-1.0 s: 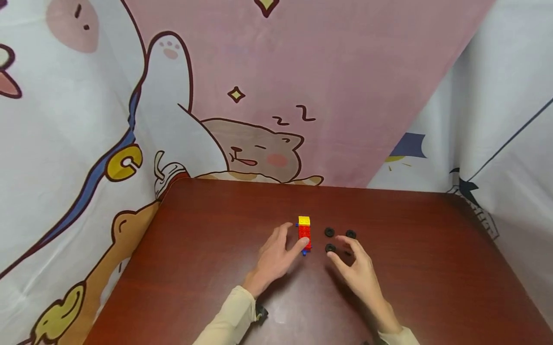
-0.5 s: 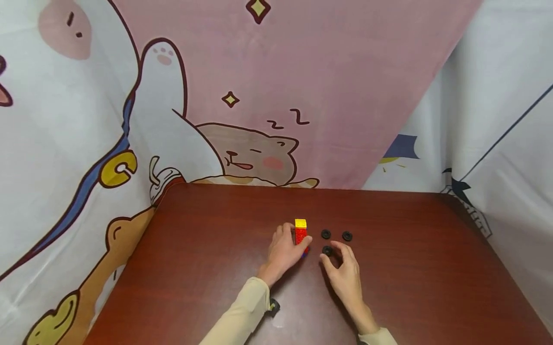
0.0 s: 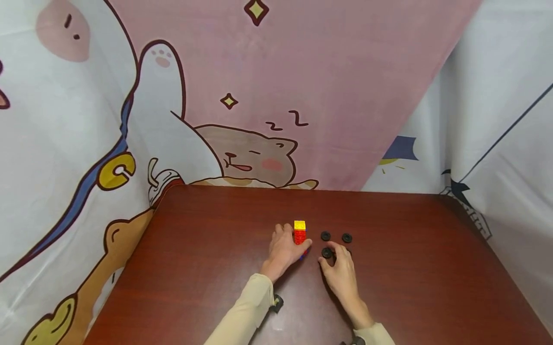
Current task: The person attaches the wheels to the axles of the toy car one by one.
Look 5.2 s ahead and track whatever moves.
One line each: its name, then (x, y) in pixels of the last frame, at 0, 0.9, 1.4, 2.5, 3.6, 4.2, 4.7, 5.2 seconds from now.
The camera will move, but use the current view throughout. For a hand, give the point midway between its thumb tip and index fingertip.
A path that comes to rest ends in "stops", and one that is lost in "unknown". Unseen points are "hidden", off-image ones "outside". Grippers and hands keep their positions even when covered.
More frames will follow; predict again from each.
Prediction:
red, yellow and blue toy car: (300, 237) (291, 229) (297, 200) (303, 170) stops
black toy wheel: (327, 253) (320, 249) (317, 211) (327, 176) (310, 181) stops
left hand: (308, 238) (297, 228) (302, 199) (308, 171) (313, 177) stops
right hand: (331, 252) (323, 248) (322, 210) (331, 176) (325, 183) (319, 189) stops

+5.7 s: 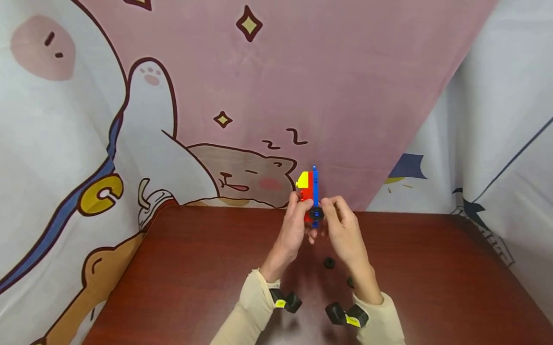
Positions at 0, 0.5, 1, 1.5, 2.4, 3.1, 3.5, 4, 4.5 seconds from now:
red, yellow and blue toy car: (309, 196) (316, 201) (305, 209) (301, 209) (303, 212) (308, 215) (313, 217) (311, 215) (309, 215)
black toy wheel: (315, 214) (321, 219) (313, 226) (307, 224) (310, 227) (315, 231) (322, 233) (318, 230) (315, 230)
black toy wheel: (351, 283) (351, 283) (351, 283) (351, 283) (351, 283) (350, 284) (351, 283) (340, 270) (334, 219)
left hand: (318, 198) (318, 197) (307, 187) (304, 187) (308, 190) (313, 193) (318, 196) (315, 194) (313, 193)
right hand: (328, 206) (325, 211) (315, 219) (338, 222) (365, 281) (357, 290) (358, 288) (348, 272) (340, 222)

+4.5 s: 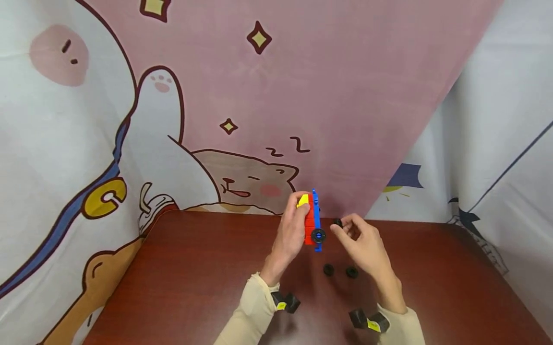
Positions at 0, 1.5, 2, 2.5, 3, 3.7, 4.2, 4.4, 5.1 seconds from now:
red, yellow and blue toy car: (312, 220) (322, 226) (323, 228) (323, 227) (324, 228) (325, 229) (324, 229) (322, 227) (314, 217)
black toy wheel: (318, 236) (326, 244) (326, 245) (327, 245) (328, 248) (328, 249) (329, 248) (327, 248) (322, 237)
black toy wheel: (338, 224) (333, 208) (332, 207) (330, 208) (332, 209) (333, 209) (333, 209) (333, 209) (328, 200)
left hand: (316, 199) (330, 204) (329, 204) (328, 204) (330, 205) (331, 206) (328, 205) (323, 204) (315, 199)
right hand: (342, 228) (335, 213) (334, 210) (340, 212) (334, 207) (334, 207) (334, 207) (334, 206) (326, 226)

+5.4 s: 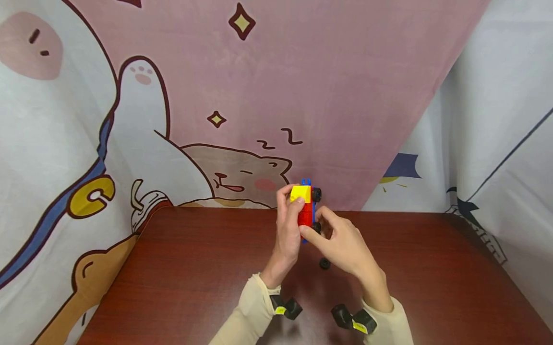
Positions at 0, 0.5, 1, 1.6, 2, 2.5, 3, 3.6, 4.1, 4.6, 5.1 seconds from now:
red, yellow and blue toy car: (306, 211) (311, 205) (315, 202) (311, 198) (320, 196) (319, 197) (308, 193) stops
black toy wheel: (316, 228) (326, 221) (320, 218) (312, 214) (308, 211) (307, 217) (296, 212) stops
black toy wheel: (316, 195) (325, 189) (328, 185) (317, 181) (309, 179) (307, 181) (294, 177) stops
black toy wheel: (347, 267) (347, 267) (347, 267) (347, 267) (347, 267) (347, 267) (347, 267) (348, 264) (349, 263) (351, 258) (346, 227)
left hand: (306, 193) (304, 189) (317, 203) (315, 200) (309, 198) (321, 201) (308, 197) stops
right hand: (315, 229) (318, 220) (321, 215) (324, 228) (326, 219) (323, 219) (353, 227) (357, 274) (356, 269) (357, 261) (343, 226)

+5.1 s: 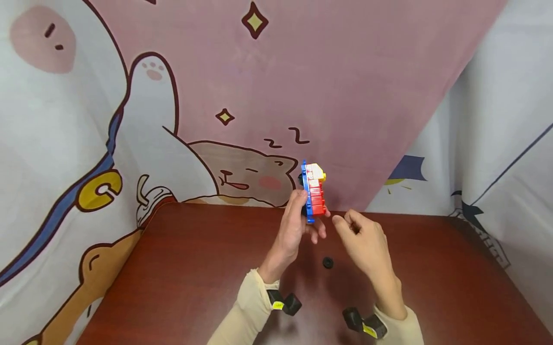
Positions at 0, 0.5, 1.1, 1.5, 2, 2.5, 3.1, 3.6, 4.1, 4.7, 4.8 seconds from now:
red, yellow and blue toy car: (314, 192) (327, 199) (340, 196) (343, 198) (331, 193) (331, 193) (328, 195) (334, 197) (332, 205) (319, 213) (318, 212)
black toy wheel: (304, 210) hidden hidden hidden hidden hidden (311, 210) (316, 210) (317, 220) hidden hidden
black toy wheel: (301, 179) (313, 187) (328, 180) (333, 183) (320, 177) (319, 177) (316, 176) (321, 177) (320, 185) (304, 194) (303, 194)
black toy wheel: (353, 227) (335, 220) (334, 218) (339, 220) (325, 211) (323, 215) (326, 216) (329, 217) (328, 226) (317, 231) (315, 230)
left hand: (316, 195) (328, 204) (337, 206) (342, 212) (330, 206) (328, 204) (323, 209) (331, 210) (322, 196) stops
right hand: (349, 226) (340, 226) (342, 226) (346, 227) (338, 219) (330, 205) (326, 213) (340, 208) (338, 212) stops

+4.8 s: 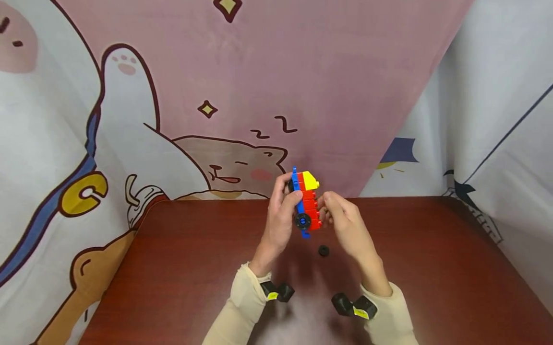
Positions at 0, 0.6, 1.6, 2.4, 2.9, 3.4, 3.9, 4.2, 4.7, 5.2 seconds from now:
red, yellow and blue toy car: (308, 202) (309, 205) (316, 208) (316, 207) (325, 215) (324, 219) (321, 220) (319, 215) stops
black toy wheel: (291, 185) (294, 187) (302, 189) (303, 191) hidden hidden hidden hidden hidden hidden
black toy wheel: (303, 221) (304, 224) (309, 227) (311, 224) (324, 233) (322, 239) (319, 239) stops
black toy wheel: (324, 251) (324, 251) (332, 233) (326, 200) (328, 198) (327, 203) (321, 202) (312, 197) stops
left hand: (307, 183) (309, 185) (317, 187) (318, 187) (325, 191) (330, 197) (327, 196) (320, 192) stops
right hand: (328, 205) (332, 256) (336, 238) (336, 207) (338, 206) (339, 210) (332, 211) (332, 190) (324, 188) (325, 189)

